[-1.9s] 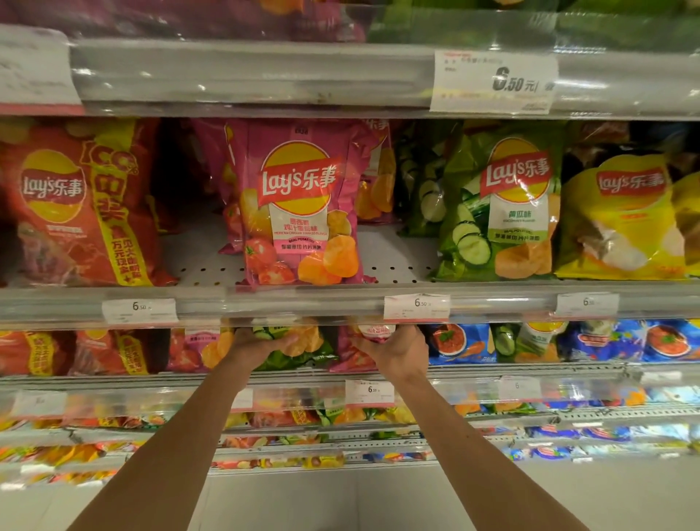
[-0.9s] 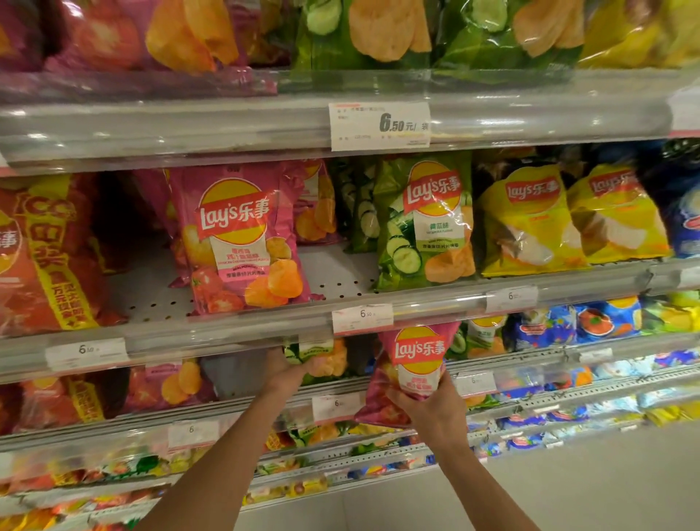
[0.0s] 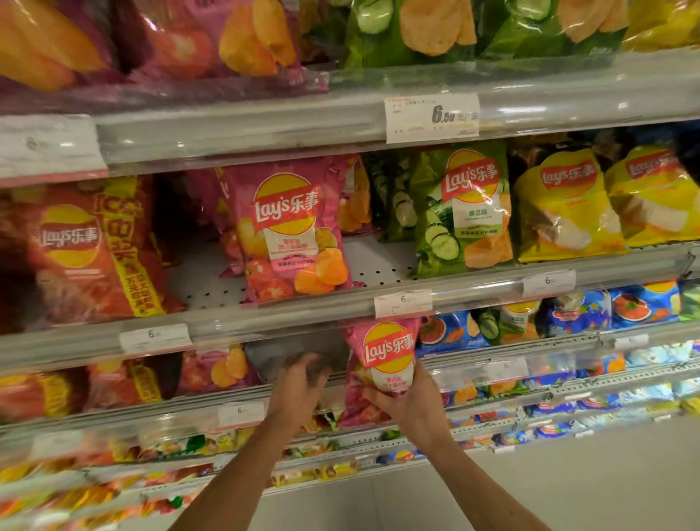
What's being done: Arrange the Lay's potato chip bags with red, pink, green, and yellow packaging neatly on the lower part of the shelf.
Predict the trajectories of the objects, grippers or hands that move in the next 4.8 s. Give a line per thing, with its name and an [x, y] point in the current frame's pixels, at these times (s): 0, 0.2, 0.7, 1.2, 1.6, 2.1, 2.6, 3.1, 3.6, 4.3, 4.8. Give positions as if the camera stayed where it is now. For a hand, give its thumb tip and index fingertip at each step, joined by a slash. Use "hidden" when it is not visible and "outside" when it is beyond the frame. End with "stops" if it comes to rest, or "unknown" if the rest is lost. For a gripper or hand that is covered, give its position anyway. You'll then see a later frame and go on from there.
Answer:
pink tomato Lay's bag: [380, 369] [330, 365] [292, 352] [287, 353] [279, 355] [286, 358] stops
blue Lay's bag: [450, 333] [450, 333] [450, 333] [450, 333] [450, 333] [450, 333] [450, 333] [453, 330] [449, 330] [447, 332] [476, 325]
green cucumber Lay's bag: [510, 323] [510, 323] [510, 323] [510, 323] [510, 323] [510, 323] [510, 323] [510, 320] [497, 320] [506, 319] [573, 326]
left hand: [328, 372]/[327, 362] [272, 399]/[267, 380] [263, 416]/[248, 378] [267, 420]/[252, 379] [270, 420]/[251, 378] [341, 400]/[341, 397] [451, 342]/[433, 327] [469, 324]/[417, 317] [466, 322]/[426, 332] [451, 324]/[421, 328] [480, 320]/[454, 328]
right hand: [360, 391]/[390, 363] [312, 379]/[348, 352] [277, 355]/[317, 336] [267, 363]/[311, 338] [262, 370]/[306, 343] [382, 377]/[390, 370] [532, 346]/[543, 333] [507, 335]/[522, 308] [488, 322]/[517, 312] [500, 317]/[526, 303] [564, 343]/[590, 326]

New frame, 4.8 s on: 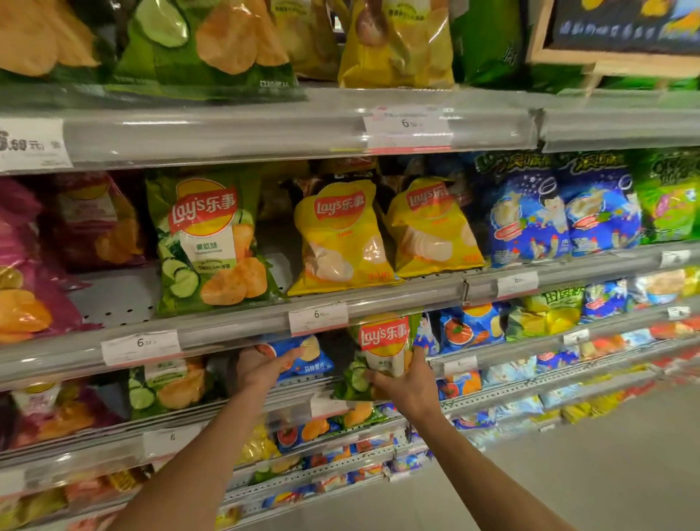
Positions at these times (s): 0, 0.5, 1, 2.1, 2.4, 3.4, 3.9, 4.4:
blue Lay's bag: [295, 358] [326, 350] [325, 347] [330, 354] stops
green cucumber Lay's bag: [380, 356] [417, 368] [389, 386] [244, 369] stops
blue Lonely God snack bag: [427, 335] [427, 335] [427, 335] [427, 335] [427, 335] [427, 335] [427, 335] [406, 338]
left hand: [300, 353]/[276, 363] [336, 361]/[306, 349] [340, 365]/[314, 345] [217, 429]/[213, 394] [221, 438]/[212, 397] [288, 413]/[273, 397] [395, 363]/[386, 360] [419, 340]/[389, 335]
right hand: [365, 375]/[397, 355] [408, 402]/[435, 374] [376, 421]/[405, 392] [240, 355]/[268, 344] [234, 367]/[267, 352] [320, 389]/[331, 373] [486, 347]/[495, 343] [472, 332]/[483, 315]

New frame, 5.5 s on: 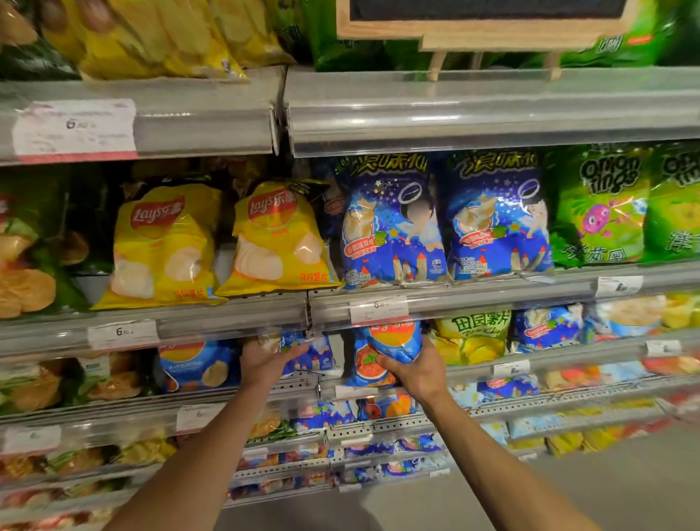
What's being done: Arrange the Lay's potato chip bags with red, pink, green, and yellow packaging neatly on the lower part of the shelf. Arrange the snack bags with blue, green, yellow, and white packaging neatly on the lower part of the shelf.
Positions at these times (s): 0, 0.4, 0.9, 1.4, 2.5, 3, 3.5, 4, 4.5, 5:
blue Lonely God snack bag: [306, 354] [337, 355] [388, 343] [351, 352] [378, 348] stops
blue Lay's bag: [386, 353] [406, 381] [447, 395] [410, 387] [280, 356] stops
left hand: [306, 346]/[276, 346] [340, 350]/[325, 350] [387, 349]/[366, 345] [361, 368]/[344, 349] [240, 418]/[228, 374] [246, 422]/[229, 377] [303, 422]/[287, 392] [429, 400]/[433, 398] [486, 364]/[474, 340] [492, 332]/[452, 317]
right hand: [377, 360]/[398, 342] [408, 414]/[425, 383] [446, 425]/[464, 397] [404, 419]/[426, 394] [267, 359]/[293, 350] [255, 368]/[291, 343] [319, 387]/[333, 375] [525, 384]/[531, 385] [560, 341]/[577, 328] [538, 323]/[552, 304]

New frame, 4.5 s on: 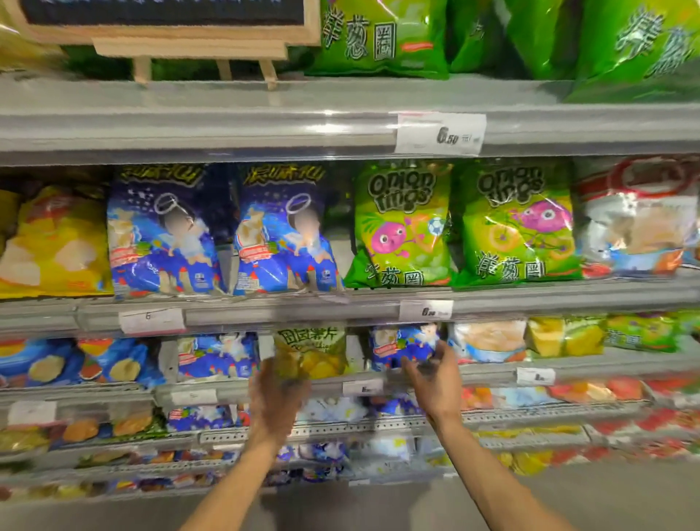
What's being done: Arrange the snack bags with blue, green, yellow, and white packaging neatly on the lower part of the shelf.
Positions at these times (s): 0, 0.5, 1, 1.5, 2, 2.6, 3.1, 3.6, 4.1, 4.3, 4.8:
yellow-green durian chips bag: [312, 353] [316, 353] [318, 351] [320, 352] [403, 346] [416, 345] [409, 345] stops
blue Lonely God snack bag: [402, 345] [397, 348] [395, 348] [411, 367] [502, 386] [521, 394] [468, 386] [336, 377] [295, 351] stops
left hand: [308, 382]/[295, 356] [324, 349]/[305, 330] [318, 358]/[305, 344] [316, 359]/[306, 346] [407, 338]/[369, 349] [422, 343]/[386, 344] [359, 366]/[341, 352] [251, 418]/[242, 383] [238, 415]/[228, 370] stops
right hand: [401, 362]/[432, 350] [391, 341]/[418, 321] [386, 341]/[417, 328] [399, 372]/[427, 351] [484, 420]/[515, 405] [502, 429]/[535, 415] [452, 420]/[484, 401] [321, 400]/[354, 377] [278, 347]/[317, 330] [279, 345]/[316, 331] [284, 341]/[324, 333]

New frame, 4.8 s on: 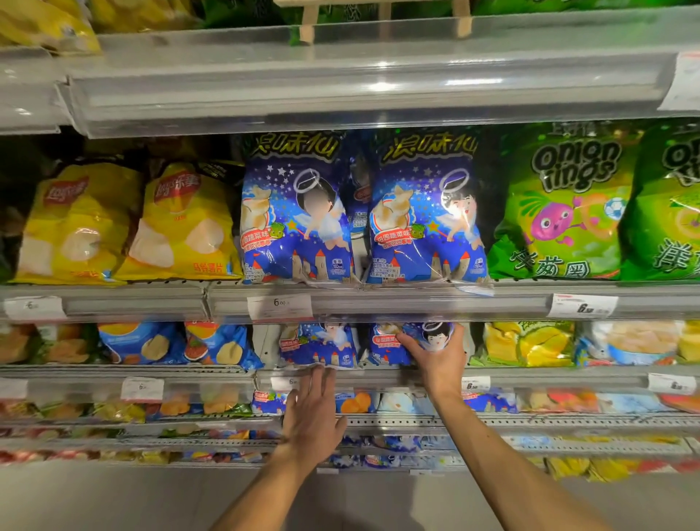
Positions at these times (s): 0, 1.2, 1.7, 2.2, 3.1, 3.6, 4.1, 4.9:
white shrimp flakes bag: [629, 343] [629, 343] [629, 343] [629, 343] [639, 341] [677, 340] outside hidden
yellow-green durian chips bag: [690, 342] [690, 342] [690, 342] [690, 342] outside outside outside outside
left hand: [348, 410]/[332, 361] [435, 419]/[418, 409] [635, 432]/[642, 429] [655, 359]/[610, 339] [653, 344]/[618, 332] [697, 341]/[647, 341] outside [665, 364]/[662, 364]
right hand: [396, 333]/[434, 325] [514, 400]/[529, 390] outside outside outside outside outside outside

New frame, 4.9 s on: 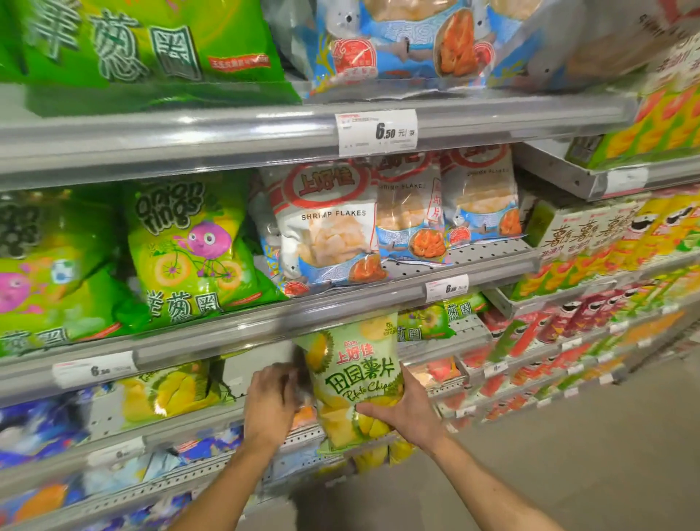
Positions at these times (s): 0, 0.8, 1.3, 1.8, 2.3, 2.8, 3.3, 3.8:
yellow-green durian chips bag: [355, 380] [258, 367] [262, 366] [261, 353] stops
left hand: [291, 379]/[295, 378] [212, 471]/[194, 425] [217, 448]/[190, 405] [234, 472]/[210, 440] [295, 506]/[281, 494] [290, 410]/[269, 407] [296, 404]/[279, 411] [293, 409]/[270, 422]
right hand: [356, 410]/[375, 373] [252, 360]/[281, 345] [261, 370]/[289, 354] [323, 413]/[322, 393] [362, 452]/[372, 433] [338, 398]/[355, 382] [326, 396]/[347, 390] [341, 390]/[368, 390]

